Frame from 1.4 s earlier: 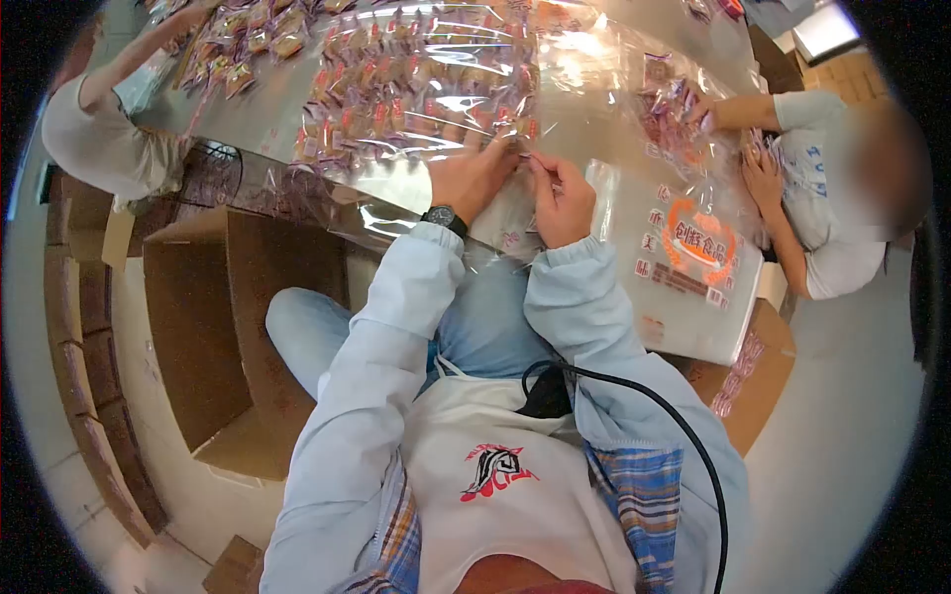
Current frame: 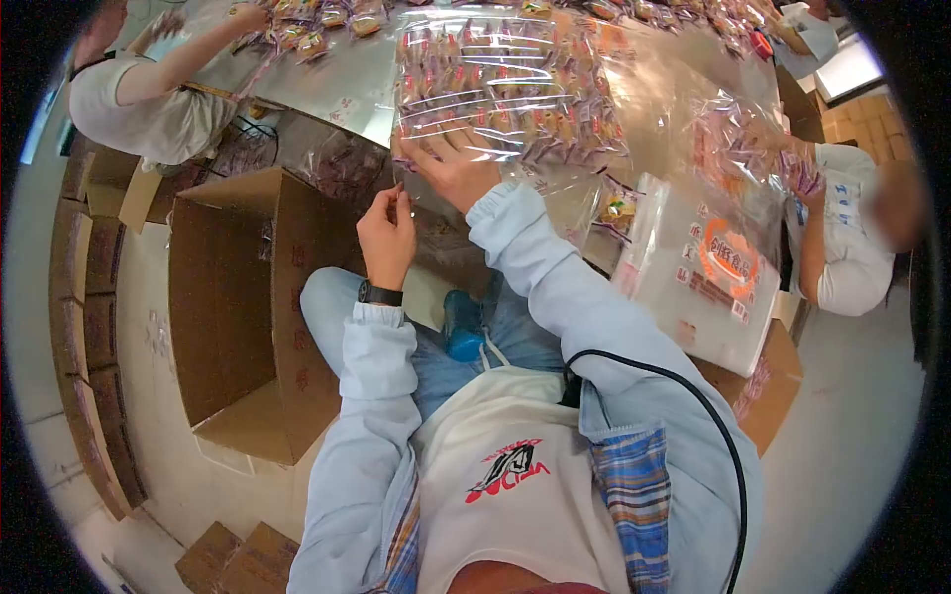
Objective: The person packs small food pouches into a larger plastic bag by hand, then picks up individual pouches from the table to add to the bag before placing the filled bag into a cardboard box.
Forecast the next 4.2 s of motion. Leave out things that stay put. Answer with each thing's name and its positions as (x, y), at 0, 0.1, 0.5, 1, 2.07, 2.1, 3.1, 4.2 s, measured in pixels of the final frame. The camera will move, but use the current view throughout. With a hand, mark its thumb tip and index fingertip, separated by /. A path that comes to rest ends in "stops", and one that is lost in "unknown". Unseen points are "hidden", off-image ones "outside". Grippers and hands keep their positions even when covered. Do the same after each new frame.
left hand: (403, 193)/(401, 188) (405, 196)/(402, 190) (404, 208)/(399, 199) (405, 221)/(403, 214) (425, 166)/(411, 139) (427, 166)/(415, 140) (481, 161)/(484, 126) (508, 184)/(513, 139)
right hand: (428, 164)/(407, 144) (429, 164)/(407, 143) (436, 182)/(433, 134) (466, 157)/(454, 121) (467, 182)/(455, 137) (471, 182)/(458, 138) (504, 152)/(500, 122) (524, 193)/(523, 147)

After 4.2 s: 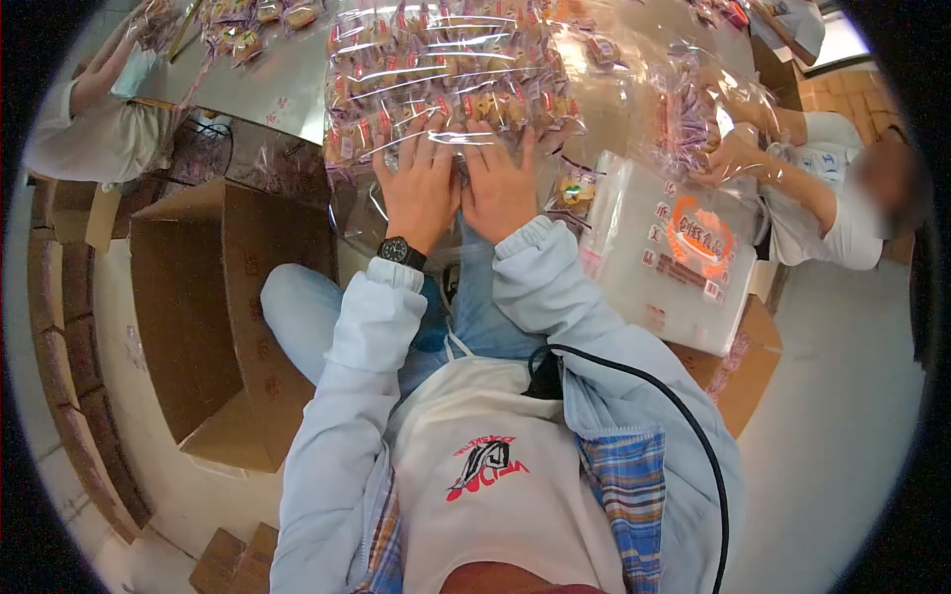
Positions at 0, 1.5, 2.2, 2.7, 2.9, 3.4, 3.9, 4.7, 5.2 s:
large clear plastic bag of snack pouches: (446, 92) (443, 92) (440, 98) (445, 93) (446, 90) (439, 96) (434, 91) (424, 112) (409, 97)
small purple-edged pouch with yellow snack: (575, 190) (562, 183) (563, 181) (564, 185) (564, 183) (627, 195) hidden hidden hidden
left hand: (453, 175)/(454, 128) (449, 160)/(447, 131) (447, 156)/(444, 124) (457, 148)/(456, 125) (459, 146)/(456, 126) (460, 151)/(451, 119) (446, 202)/(437, 166) (396, 247)/(401, 237) (391, 258)/(397, 244)
right hand: (470, 184)/(466, 136) (550, 180)/(566, 153) (550, 180)/(565, 154) (551, 181)/(565, 154) (555, 179)/(567, 154) (592, 189)/(636, 160) (499, 234)/(508, 202) (414, 177)/(402, 142) (357, 145)/(384, 149)

